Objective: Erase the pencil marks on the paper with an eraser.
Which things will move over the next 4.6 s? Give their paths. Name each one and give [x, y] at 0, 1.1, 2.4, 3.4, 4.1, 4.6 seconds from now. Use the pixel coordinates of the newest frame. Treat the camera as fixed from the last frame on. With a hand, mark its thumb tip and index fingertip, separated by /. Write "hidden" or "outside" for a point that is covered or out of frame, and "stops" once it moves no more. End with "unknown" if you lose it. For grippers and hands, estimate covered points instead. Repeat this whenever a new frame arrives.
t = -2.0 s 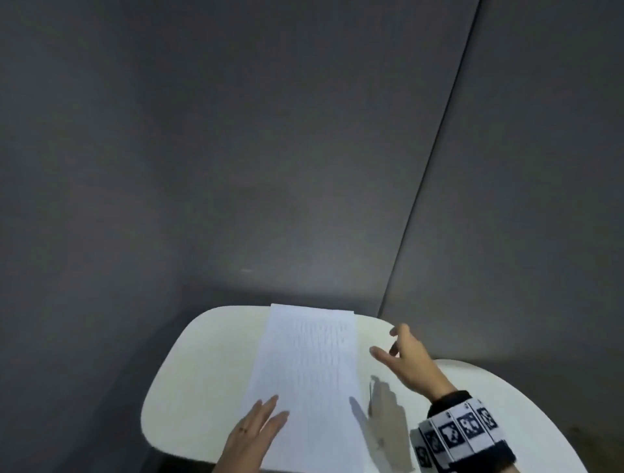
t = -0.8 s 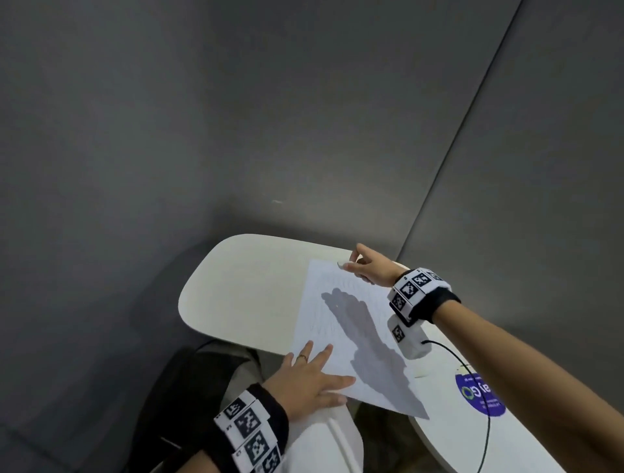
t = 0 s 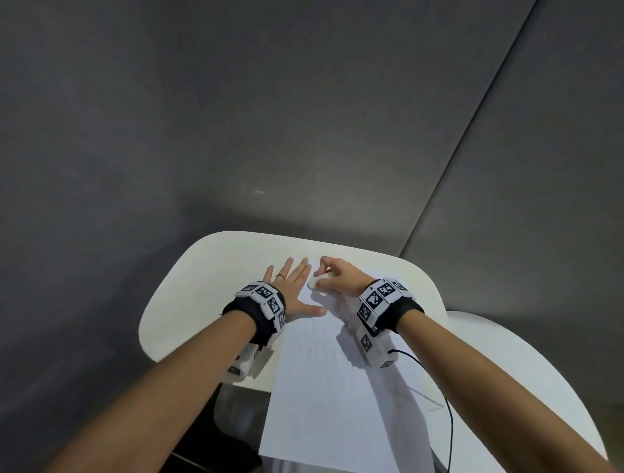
small white eraser: [315, 283] [316, 288] [310, 300] [302, 304] [309, 300] [315, 280]
left hand: [325, 311]/[309, 265] [325, 312]/[307, 262] [316, 331]/[308, 270] [315, 335]/[311, 272] [307, 334]/[303, 271] [306, 336]/[303, 271]
right hand: [314, 283]/[322, 276] [317, 286]/[321, 283] [312, 297]/[320, 292] [303, 303]/[309, 297] [311, 298]/[318, 292] [312, 281]/[319, 278]

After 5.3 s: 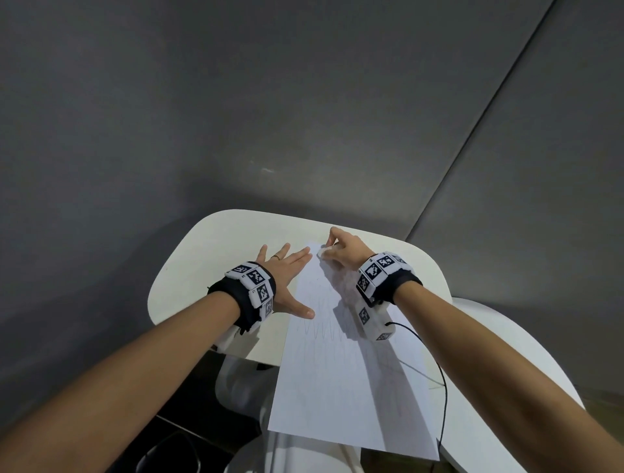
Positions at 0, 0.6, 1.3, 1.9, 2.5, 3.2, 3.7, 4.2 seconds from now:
small white eraser: [323, 253] [324, 300] [316, 286] [307, 301] [307, 296] [320, 289] [319, 293] [306, 286]
left hand: [314, 315]/[311, 253] [311, 327]/[307, 257] [310, 330]/[309, 259] [311, 330]/[308, 258] [310, 330]/[307, 259] [313, 325]/[302, 270] [301, 353]/[305, 274] [299, 352]/[302, 272]
right hand: [324, 253]/[331, 249] [323, 300]/[332, 294] [315, 288]/[324, 283] [308, 300]/[316, 293] [308, 295]/[316, 289] [318, 291]/[328, 285] [321, 293]/[326, 293] [306, 288]/[312, 284]

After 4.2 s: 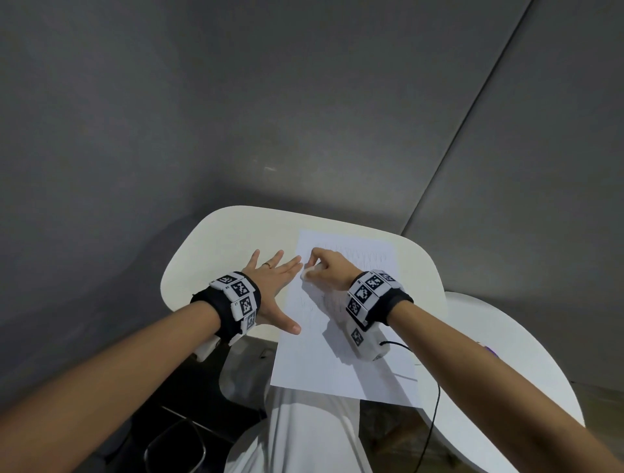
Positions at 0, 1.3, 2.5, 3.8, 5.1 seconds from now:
small white eraser: [306, 273] [313, 302] [299, 286] [353, 263] [356, 261]
left hand: [300, 331]/[303, 261] [300, 328]/[302, 263] [299, 330]/[303, 263] [325, 298]/[321, 266] [323, 287]/[333, 266]
right hand: [307, 275]/[312, 271] [312, 300]/[322, 295] [299, 288]/[307, 283] [352, 260]/[361, 263] [358, 260]/[363, 262]

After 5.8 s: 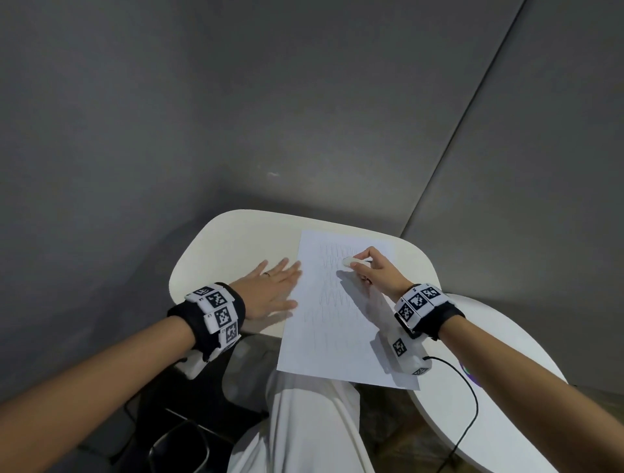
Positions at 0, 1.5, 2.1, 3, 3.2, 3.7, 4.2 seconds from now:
white paper sheet with pencil marks: [348, 303] [341, 285] stops
small white eraser: [349, 261] [307, 291] [297, 290] [319, 320] [316, 321] [308, 322] [301, 316]
left hand: [295, 303]/[297, 269] [302, 324]/[314, 274] [300, 323]/[314, 263] [301, 338]/[315, 274] stops
right hand: [349, 263]/[356, 264] [308, 293]/[315, 286] [299, 292]/[304, 286] [317, 321]/[327, 314] [316, 319]/[327, 311] [308, 322]/[318, 314] [301, 315]/[308, 308]

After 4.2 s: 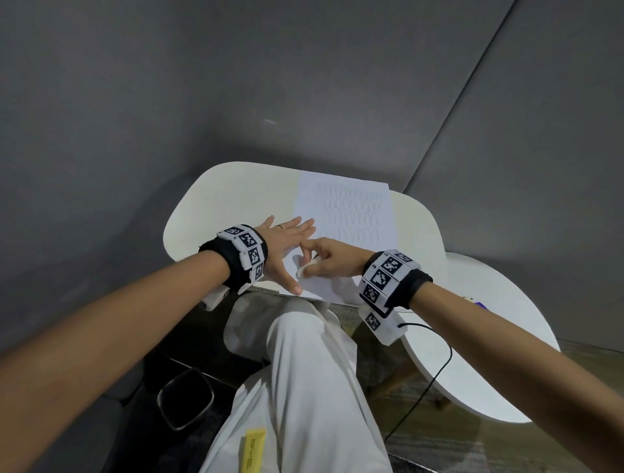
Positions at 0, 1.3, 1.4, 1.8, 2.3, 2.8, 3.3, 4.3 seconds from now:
small white eraser: [302, 270] [353, 237] [353, 236] [351, 237] [313, 245] [310, 250] [332, 266] [334, 264]
left hand: [300, 293]/[316, 230] [329, 264]/[326, 234] [327, 266]/[326, 240] [287, 241]/[273, 217] [314, 269]/[307, 216] [315, 271]/[308, 217] [319, 285]/[319, 229] [320, 293]/[323, 232]
right hand: [302, 269]/[309, 262] [351, 233]/[361, 236] [352, 233]/[362, 236] [352, 237]/[359, 238] [314, 243]/[323, 236] [310, 248]/[319, 241] [332, 265]/[343, 259] [333, 267]/[342, 261]

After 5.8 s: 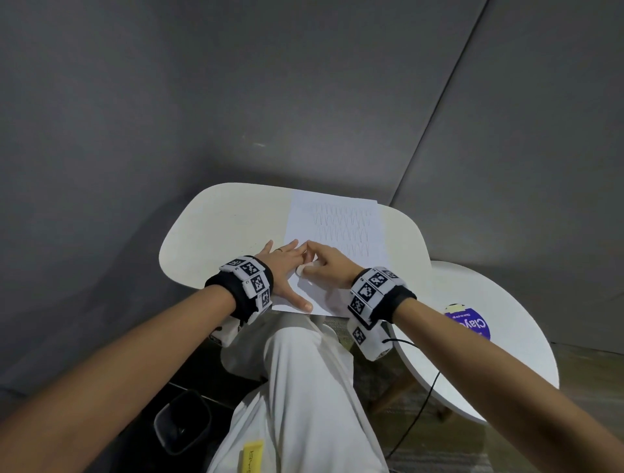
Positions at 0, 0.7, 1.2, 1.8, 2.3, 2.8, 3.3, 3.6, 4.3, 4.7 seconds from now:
small white eraser: [301, 269] [341, 255] [336, 257] [331, 259] [329, 252] [323, 253] [317, 261] [314, 254] [349, 244] [349, 242]
left hand: [312, 309]/[317, 252] [311, 292]/[304, 264] [327, 280]/[316, 229] [323, 289]/[304, 235] [323, 291]/[306, 235] [322, 291]/[307, 235] [323, 291]/[310, 235] [321, 292]/[312, 236] [331, 279]/[324, 246] [328, 284]/[327, 252]
right hand: [303, 274]/[309, 267] [342, 253]/[351, 256] [332, 257]/[344, 255] [331, 264]/[336, 257] [329, 259]/[332, 252] [323, 260]/[326, 253] [318, 265]/[322, 258] [315, 262]/[318, 254] [351, 242]/[355, 245] [353, 240]/[355, 244]

